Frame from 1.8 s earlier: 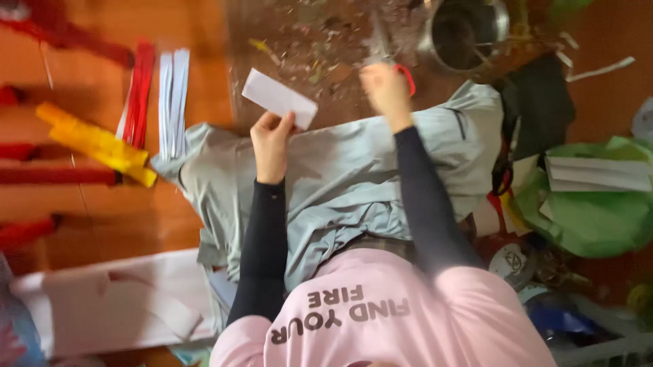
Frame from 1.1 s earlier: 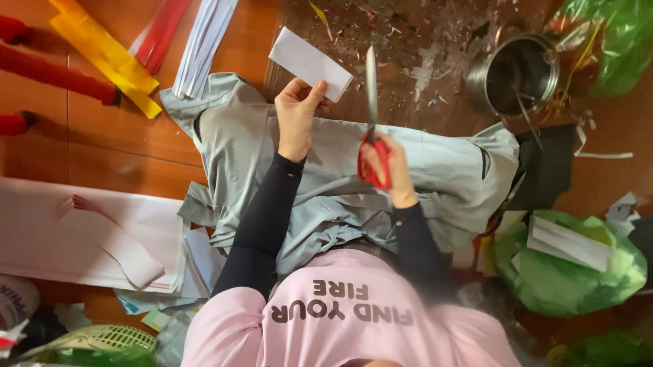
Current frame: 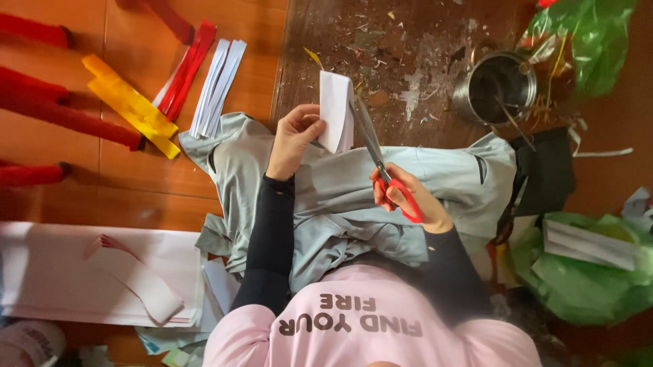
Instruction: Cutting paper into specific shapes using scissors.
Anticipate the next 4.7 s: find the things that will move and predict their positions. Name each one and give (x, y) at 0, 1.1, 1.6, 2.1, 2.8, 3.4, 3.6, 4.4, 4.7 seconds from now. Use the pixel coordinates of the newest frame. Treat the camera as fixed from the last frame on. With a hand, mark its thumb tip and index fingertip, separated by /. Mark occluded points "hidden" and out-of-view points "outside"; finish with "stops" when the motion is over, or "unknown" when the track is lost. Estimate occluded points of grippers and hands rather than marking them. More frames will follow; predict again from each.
red-handled scissors: (384, 171) (377, 184) (375, 182) (380, 183) (377, 176) (377, 164) (389, 137) (414, 128) (375, 126)
folded white paper: (336, 110) (345, 136) (333, 149) (334, 155) (342, 163) (344, 158) (347, 159) (337, 136) (345, 160)
small folded white paper rectangle: hidden hidden hidden hidden hidden hidden hidden (372, 138) (373, 124)
left hand: (322, 122)/(324, 110) (339, 135)/(348, 117) (341, 136)/(338, 137) (350, 147)/(346, 132) (354, 156)/(354, 169) (355, 144)/(360, 146) (355, 145)/(358, 142) (328, 127)/(327, 128) (344, 148)/(343, 147)
right hand: (396, 190)/(373, 180) (388, 196)/(364, 190) (387, 198)/(361, 189) (394, 191)/(365, 190) (395, 186)/(361, 185) (371, 177)/(365, 179) (370, 154)/(377, 137) (389, 138)/(398, 130) (358, 149)/(373, 126)

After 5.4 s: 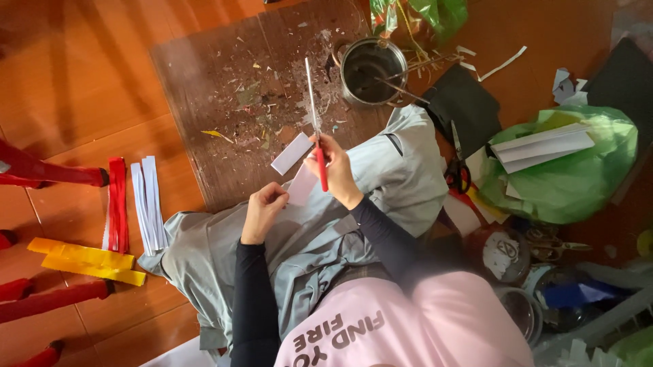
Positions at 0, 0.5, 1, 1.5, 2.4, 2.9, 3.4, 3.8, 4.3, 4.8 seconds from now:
red-handled scissors: (317, 139) (308, 162) (308, 158) (262, 196) (270, 189) (269, 184) (275, 172) stops
folded white paper: (302, 186) (299, 190) (203, 156) (190, 161) (203, 155) (214, 159) (244, 161) (239, 157) (232, 159) (231, 152)
small folded white paper rectangle: (292, 153) (288, 153) (278, 146) stops
left hand: (286, 195)/(284, 199) (288, 194)/(285, 179) (217, 166)/(222, 171) (200, 169)/(207, 172) (211, 164)/(217, 162) (228, 163)/(231, 163) (255, 159)/(257, 158) (251, 158)/(255, 159) (250, 156)/(256, 160) (253, 156)/(256, 154)
right hand: (306, 161)/(310, 140) (301, 165)/(301, 143) (302, 171)/(304, 163) (259, 215)/(256, 203) (273, 205)/(268, 199) (268, 202)/(263, 195) (272, 189)/(260, 172) (275, 187)/(264, 175) (274, 190)/(262, 175) (276, 193)/(264, 170)

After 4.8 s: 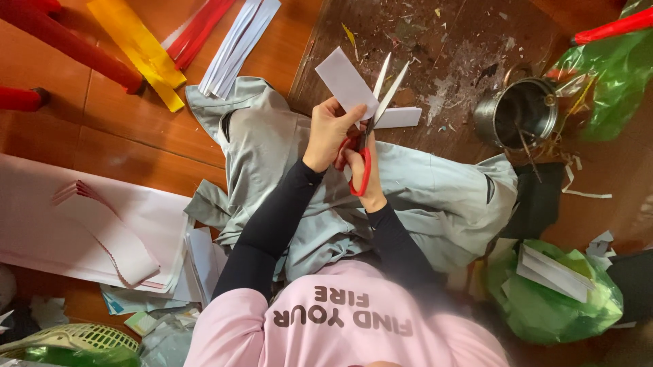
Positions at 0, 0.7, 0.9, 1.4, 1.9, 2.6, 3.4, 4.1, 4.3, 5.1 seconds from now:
red-handled scissors: (365, 134) (361, 145) (362, 148) (364, 147) (363, 147) (360, 143) (363, 143) (353, 148) (356, 144) (359, 141)
folded white paper: (346, 83) (361, 82) (360, 84) (366, 93) (363, 95) (363, 94) (358, 106) (352, 106) (357, 107) (351, 121)
left hand: (361, 104)/(362, 104) (356, 104)/(353, 91) (353, 106)/(349, 93) (355, 107)/(355, 110) (354, 109)/(354, 111) (353, 103)/(352, 109) (350, 97)/(349, 103) (347, 84)/(342, 92) (352, 87)/(343, 99) (350, 95)/(345, 103)
right hand: (348, 150)/(353, 121) (350, 164)/(351, 151) (353, 165)/(352, 154) (354, 161)/(355, 156) (358, 163)/(357, 157) (350, 157)/(348, 148) (347, 152)/(347, 146) (346, 164)/(343, 157) (346, 156)/(343, 146) (352, 158)/(351, 152)

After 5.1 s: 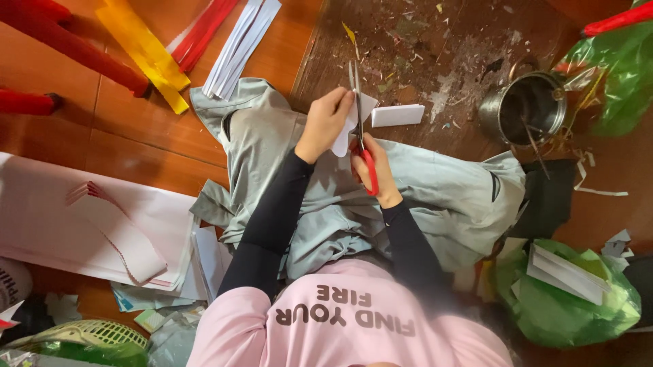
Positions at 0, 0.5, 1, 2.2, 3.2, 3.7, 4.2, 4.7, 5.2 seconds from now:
red-handled scissors: (361, 140) (359, 135) (355, 133) (318, 95) (356, 193) (355, 196) (356, 198) (355, 194) (357, 191)
folded white paper: (353, 120) (350, 121) (348, 118) (265, 78) (342, 164) (341, 170) (336, 167) (338, 173) (341, 172)
left hand: (351, 94)/(347, 103) (349, 97)/(348, 99) (345, 93)/(346, 94) (274, 51)/(275, 54) (345, 159)/(343, 159) (345, 165)/(345, 165) (340, 164)/(336, 166) (342, 168)/(337, 168) (345, 168)/(342, 168)
right hand: (354, 157)/(353, 151) (349, 149)/(350, 146) (341, 137)/(339, 130) (310, 109)/(311, 105) (347, 208)/(341, 191) (342, 203)/(342, 199) (356, 215)/(341, 192) (349, 211)/(341, 192) (346, 205)/(344, 196)

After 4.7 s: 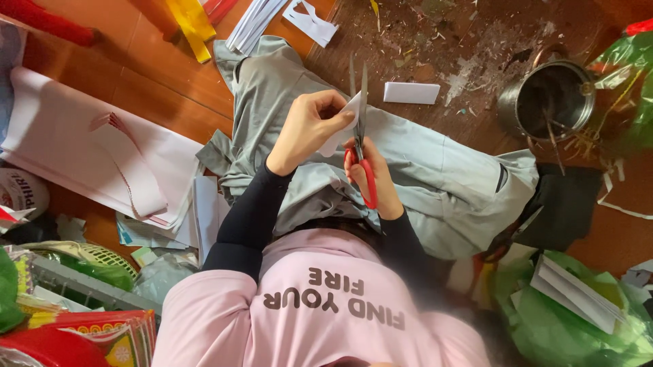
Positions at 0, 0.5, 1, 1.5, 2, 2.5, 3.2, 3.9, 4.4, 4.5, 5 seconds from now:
red-handled scissors: (359, 149) (361, 148) (317, 134) (261, 133) (263, 132) (268, 131) (276, 127) (279, 128) (282, 128) (282, 129) (276, 133)
folded white paper: (345, 120) (348, 119) (293, 97) (215, 92) (226, 95) (231, 99) (242, 95) (246, 96) (247, 95) (247, 95) (235, 99)
left hand: (350, 114)/(344, 116) (352, 114)/(349, 116) (294, 101)/(293, 103) (214, 92)/(216, 93) (226, 95)/(228, 96) (232, 96)/(233, 98) (241, 93)/(244, 93) (246, 95)/(245, 95) (247, 96)/(246, 99) (247, 96)/(247, 99) (235, 93)/(235, 95)
right hand: (350, 164)/(345, 147) (348, 160)/(347, 152) (309, 148)/(307, 137) (256, 150)/(250, 139) (256, 149)/(254, 136) (257, 146)/(258, 132) (263, 140)/(265, 132) (272, 147)/(266, 130) (273, 143)/(275, 137) (273, 141)/(275, 136) (272, 155)/(264, 136)

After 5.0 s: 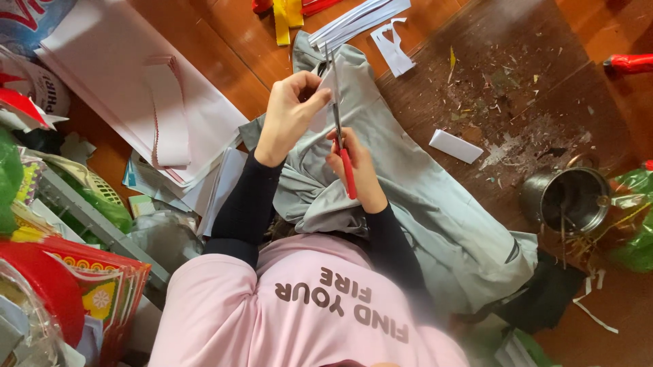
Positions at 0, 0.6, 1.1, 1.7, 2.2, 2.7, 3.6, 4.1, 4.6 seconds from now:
folded white paper: (324, 97) (331, 92) (338, 96) (324, 92) (336, 85) (341, 91) stops
right hand: (328, 158)/(329, 139) (334, 150)/(334, 138) (333, 153)/(334, 140) (329, 155)/(331, 137) (335, 148)/(336, 134) (333, 146)/(336, 136) (335, 152)/(335, 139) (335, 150)/(336, 137) (337, 147)/(338, 142)

